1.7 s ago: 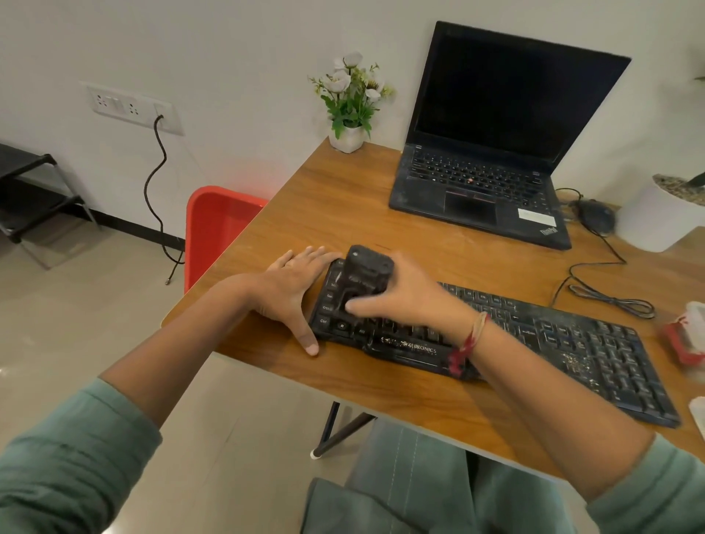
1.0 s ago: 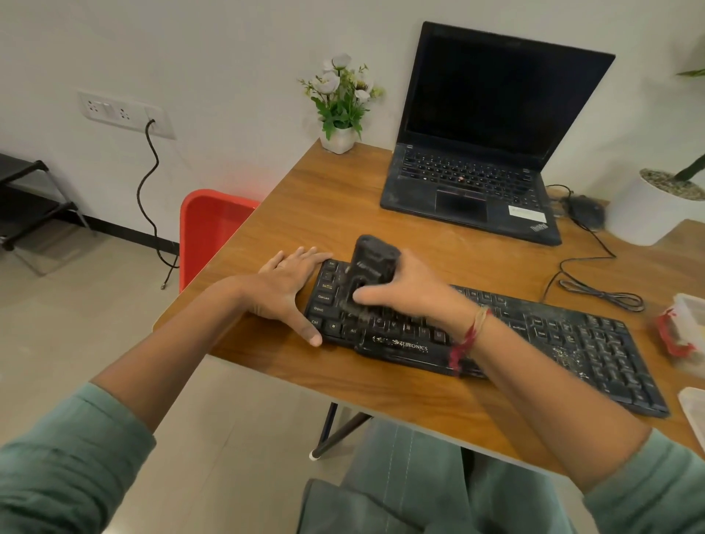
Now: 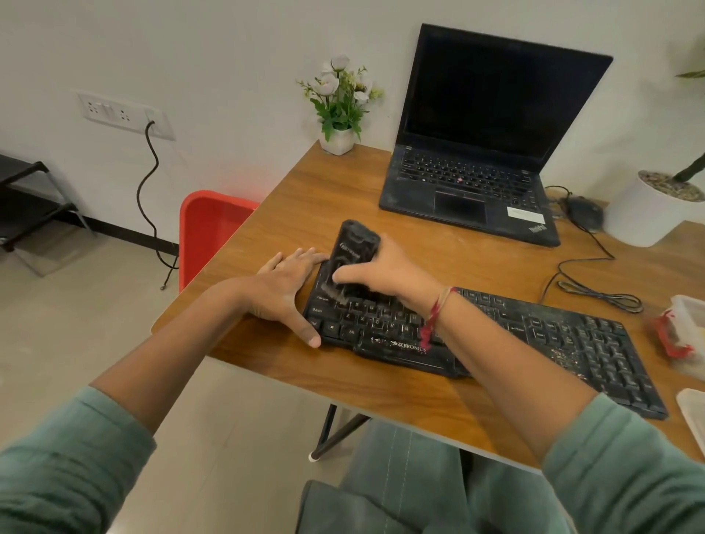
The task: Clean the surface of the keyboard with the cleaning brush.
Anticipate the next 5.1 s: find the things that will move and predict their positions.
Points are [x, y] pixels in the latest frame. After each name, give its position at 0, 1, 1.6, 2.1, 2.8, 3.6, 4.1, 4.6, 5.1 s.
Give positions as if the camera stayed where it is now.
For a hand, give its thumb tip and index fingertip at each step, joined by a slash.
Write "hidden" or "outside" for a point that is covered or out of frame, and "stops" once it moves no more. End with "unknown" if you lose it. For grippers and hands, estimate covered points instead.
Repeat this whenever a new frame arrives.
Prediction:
black cleaning brush: [350, 258] [344, 257] [341, 256] [404, 254] [397, 245] [387, 259] [388, 253] [416, 235] [395, 262]
right hand: [330, 273]/[351, 257] [334, 285]/[349, 265] [329, 277]/[339, 257] [381, 269]/[393, 253] [385, 268]/[404, 260] [366, 280]/[378, 273] [367, 273]/[375, 254] [393, 246]/[401, 234] [377, 282]/[386, 266]

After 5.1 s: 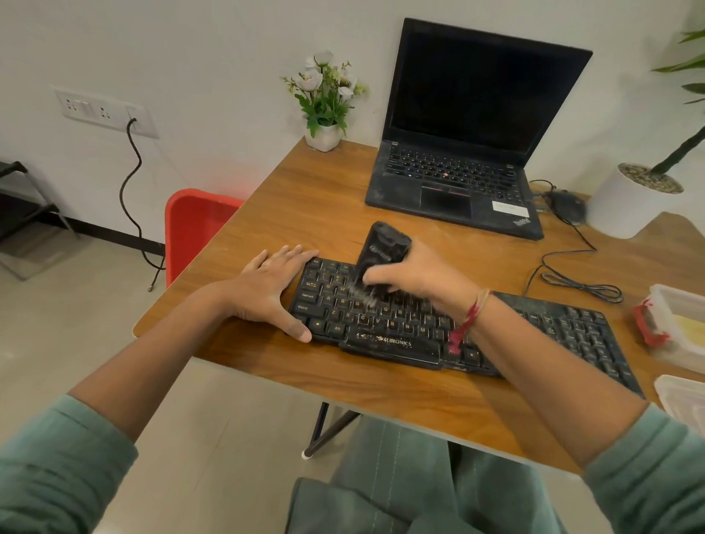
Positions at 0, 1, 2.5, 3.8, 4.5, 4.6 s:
black cleaning brush: [380, 258] [380, 263] [387, 264] [379, 304] [419, 284] [396, 299]
right hand: [362, 277]/[371, 261] [363, 282]/[372, 268] [367, 287]/[382, 282] [362, 322]/[374, 314] [394, 302]/[424, 308] [377, 317]/[405, 321]

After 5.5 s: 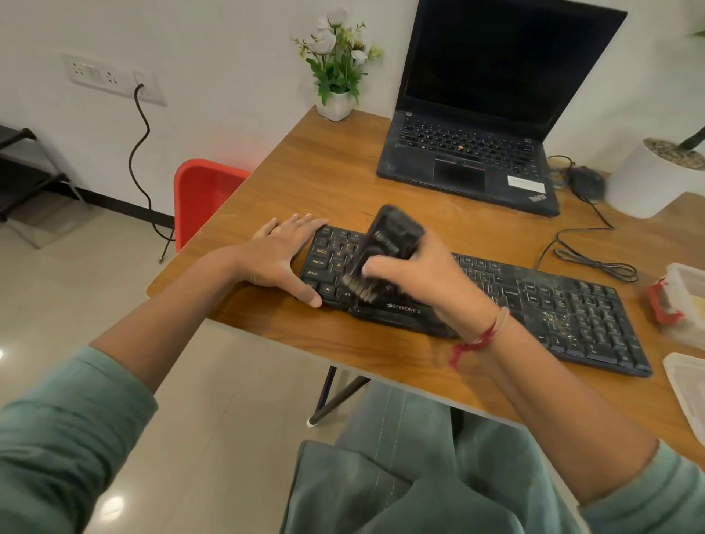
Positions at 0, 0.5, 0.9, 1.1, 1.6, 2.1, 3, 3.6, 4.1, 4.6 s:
black cleaning brush: [382, 252] [407, 217] [386, 214] [372, 219] [328, 227] [340, 196] [457, 216] [442, 225] [409, 245] [446, 223]
right hand: [360, 265]/[370, 256] [384, 232]/[402, 232] [363, 233]/[380, 227] [353, 238]/[363, 232] [313, 251]/[330, 243] [320, 213]/[340, 201] [435, 224]/[450, 217] [419, 240]/[431, 230] [394, 267]/[405, 261] [425, 236]/[438, 223]

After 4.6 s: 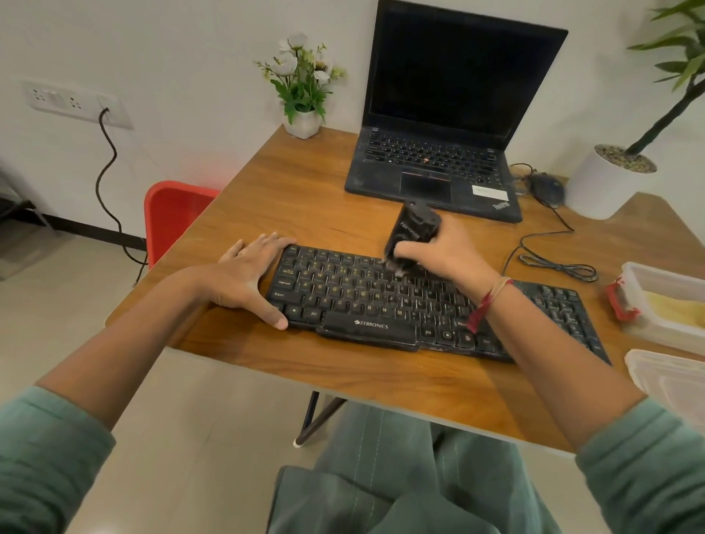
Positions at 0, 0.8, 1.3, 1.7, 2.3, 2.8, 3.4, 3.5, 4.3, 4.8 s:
black cleaning brush: [410, 236] [428, 246] [437, 248] [433, 235] [409, 236] [377, 248] [376, 233] [371, 246] [367, 212] [327, 224]
right hand: [390, 250]/[403, 236] [409, 265]/[421, 256] [416, 263]/[427, 250] [414, 250]/[425, 241] [388, 251]/[402, 236] [363, 266]/[373, 253] [359, 251]/[372, 236] [354, 264]/[363, 243] [353, 229]/[367, 218] [315, 247]/[321, 231]

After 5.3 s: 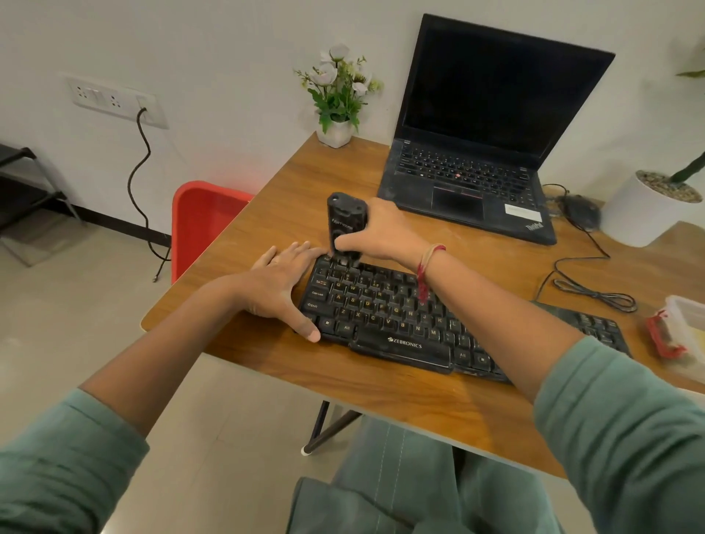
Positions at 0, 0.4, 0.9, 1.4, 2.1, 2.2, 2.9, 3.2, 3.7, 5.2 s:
black cleaning brush: [346, 226] [338, 227] [341, 224] [345, 224] [331, 223] [319, 237] [308, 267] [383, 228] [483, 267] [509, 272]
left hand: [321, 337]/[326, 247] [323, 336]/[326, 248] [320, 335]/[326, 247] [321, 336]/[326, 248] [323, 336]/[325, 244] [323, 337]/[328, 247] [319, 338]/[329, 266] [318, 338]/[327, 243] [319, 339]/[330, 248] [324, 339]/[333, 253]
right hand: [332, 243]/[349, 233] [326, 247]/[338, 230] [329, 243]/[340, 221] [332, 239]/[343, 216] [314, 241]/[334, 226] [306, 259]/[321, 239] [301, 289]/[313, 270] [369, 242]/[384, 232] [461, 284]/[470, 272] [488, 287]/[496, 273]

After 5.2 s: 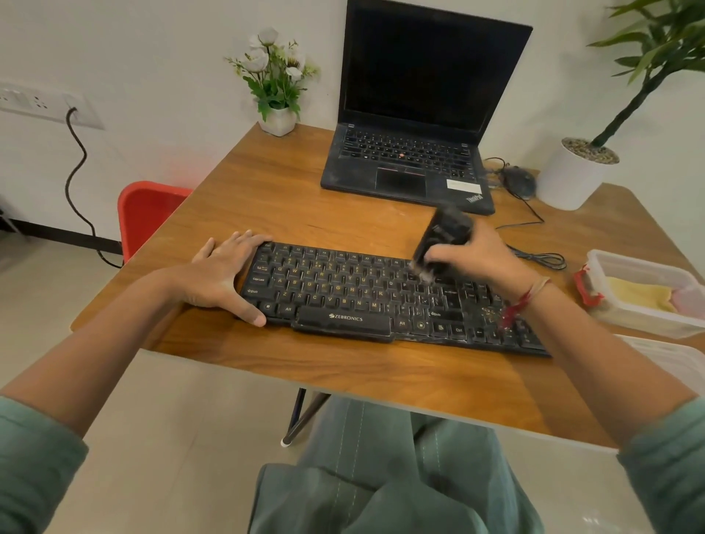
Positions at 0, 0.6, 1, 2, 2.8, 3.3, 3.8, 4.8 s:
black cleaning brush: [441, 241] [412, 271] [398, 283] [389, 249] [326, 278] [315, 261] [350, 311] [452, 269]
right hand: [422, 257]/[430, 244] [394, 293]/[413, 293] [382, 300]/[386, 286] [367, 266]/[379, 259] [311, 298]/[331, 297] [294, 282]/[321, 282] [329, 334]/[338, 321] [430, 281]/[455, 290]

